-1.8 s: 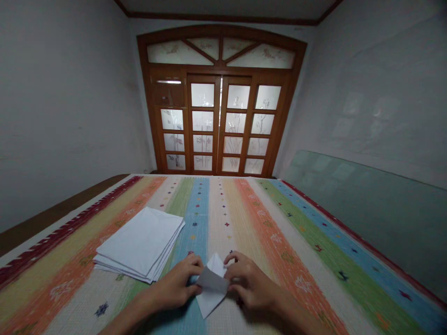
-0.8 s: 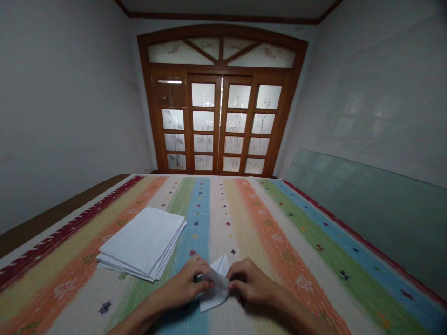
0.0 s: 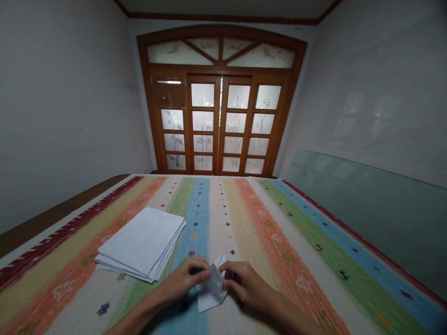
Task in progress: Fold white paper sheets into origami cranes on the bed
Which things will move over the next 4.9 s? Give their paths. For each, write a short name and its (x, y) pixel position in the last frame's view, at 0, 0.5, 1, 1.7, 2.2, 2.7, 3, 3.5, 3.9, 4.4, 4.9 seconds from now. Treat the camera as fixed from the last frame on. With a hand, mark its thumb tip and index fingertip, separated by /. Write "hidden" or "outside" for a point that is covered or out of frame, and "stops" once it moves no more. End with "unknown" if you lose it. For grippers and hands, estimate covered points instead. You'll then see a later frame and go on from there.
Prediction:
folded white origami paper: (212, 285) (209, 283) (206, 284) (207, 284) (206, 285) (206, 285) (206, 285) (204, 283) stops
left hand: (213, 272)/(212, 286) (212, 289)/(211, 285) (206, 288)/(208, 286) (209, 290)/(208, 284) (215, 284)/(208, 284) (215, 283)/(209, 285) (216, 285)/(209, 284) (215, 289)/(205, 281) (218, 291)/(205, 284) (215, 292)/(206, 283) (211, 292)/(205, 273)
right hand: (225, 285)/(217, 281) (224, 282)/(216, 273) (223, 294)/(211, 274) (223, 283)/(208, 271) (219, 284)/(216, 279) (218, 281)/(214, 280) (217, 279)/(216, 276) (221, 282)/(214, 278) (218, 285)/(215, 273) (220, 288)/(215, 266) (215, 294)/(213, 276)

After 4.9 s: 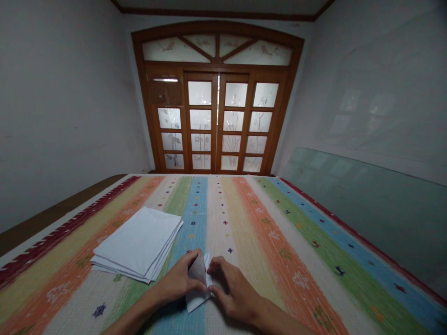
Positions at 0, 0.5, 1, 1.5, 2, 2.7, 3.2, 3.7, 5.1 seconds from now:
folded white origami paper: (199, 281) (198, 281) (202, 277) (204, 277) (207, 275) (206, 276) (207, 276) (208, 277) (212, 265)
left hand: (208, 291)/(203, 272) (206, 263)/(207, 266) (199, 272)/(206, 256) (194, 280)/(207, 256) (194, 279)/(204, 267) (197, 294)/(203, 256) (201, 268)/(203, 249) (204, 265)/(211, 248) (200, 270)/(199, 266)
right hand: (213, 293)/(210, 275) (212, 298)/(209, 278) (216, 286)/(208, 281) (219, 282)/(212, 275) (222, 276)/(216, 277) (222, 277)/(212, 264) (218, 282)/(213, 262) (220, 281)/(212, 262) (227, 273)/(218, 268)

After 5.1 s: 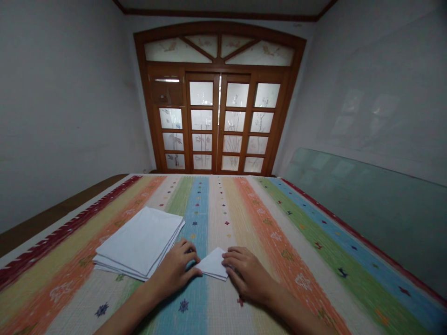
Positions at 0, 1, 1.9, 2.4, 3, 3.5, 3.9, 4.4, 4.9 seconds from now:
left hand: (202, 271)/(200, 267) (202, 266)/(202, 271) (197, 269)/(198, 265) (194, 260)/(198, 261) (196, 270)/(196, 269) (200, 271)/(196, 271) (199, 271)/(200, 262) (200, 271)/(205, 262) (199, 271)/(208, 261)
right hand: (229, 273)/(220, 268) (225, 264)/(223, 267) (225, 262)/(220, 258) (223, 265)/(213, 263) (223, 269)/(221, 271) (222, 266)/(221, 266) (222, 266)/(216, 244) (223, 259)/(215, 251) (224, 259)/(221, 262)

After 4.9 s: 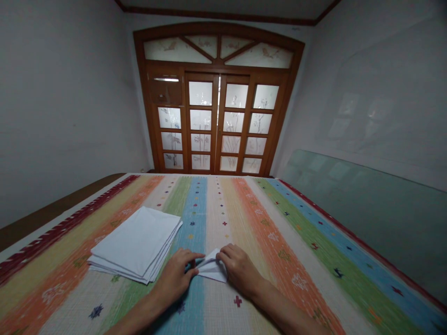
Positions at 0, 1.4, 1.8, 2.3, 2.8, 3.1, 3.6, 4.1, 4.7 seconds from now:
left hand: (197, 271)/(205, 261) (196, 269)/(202, 275) (200, 270)/(201, 273) (206, 269)/(211, 267) (207, 274)/(212, 269) (205, 279)/(214, 272) (204, 276)/(214, 271) (227, 319)/(223, 262) (215, 314)/(213, 264)
right hand: (222, 260)/(218, 263) (224, 267)/(218, 254) (225, 268)/(219, 259) (222, 268)/(214, 267) (223, 274)/(214, 268) (225, 289)/(215, 267) stops

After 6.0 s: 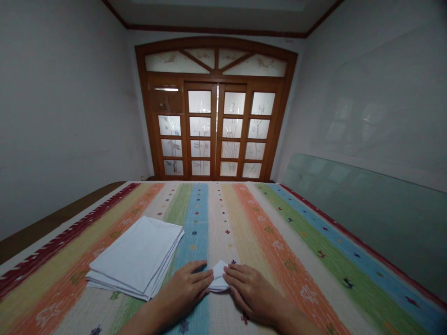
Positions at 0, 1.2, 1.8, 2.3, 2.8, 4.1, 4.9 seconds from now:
folded white origami paper: (219, 277) (217, 258) (219, 265) (219, 266) (216, 266) stops
left hand: (208, 288)/(216, 281) (202, 256)/(204, 249) (202, 265)/(203, 264) (202, 271)/(212, 273) (202, 275)/(206, 273) (200, 267)/(201, 262) (199, 267)/(205, 261)
right hand: (231, 290)/(220, 279) (226, 254)/(223, 259) (229, 260)/(226, 259) (228, 261)/(221, 264) (225, 288)/(217, 273) (222, 267)/(216, 268) (232, 269)/(228, 276)

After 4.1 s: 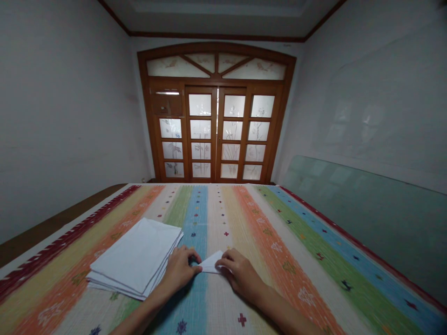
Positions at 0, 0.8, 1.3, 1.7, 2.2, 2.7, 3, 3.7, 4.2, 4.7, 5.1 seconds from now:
left hand: (198, 269)/(199, 264) (198, 269)/(203, 262) (202, 265)/(206, 268) (204, 266)/(206, 257) (205, 266)/(210, 260) (205, 264)/(210, 268) (205, 266)/(211, 268) (196, 269)/(205, 270) (201, 267)/(203, 270) (204, 272)/(207, 270) (205, 269)/(208, 273)
right hand: (220, 269)/(214, 269) (230, 270)/(226, 278) (223, 267)/(223, 267) (225, 266)/(216, 248) (225, 258)/(218, 256) (229, 266)/(220, 268) (220, 273)/(213, 270) (222, 271)/(212, 271) (222, 281)/(211, 272) (222, 275)/(212, 269) (226, 270)/(215, 266)

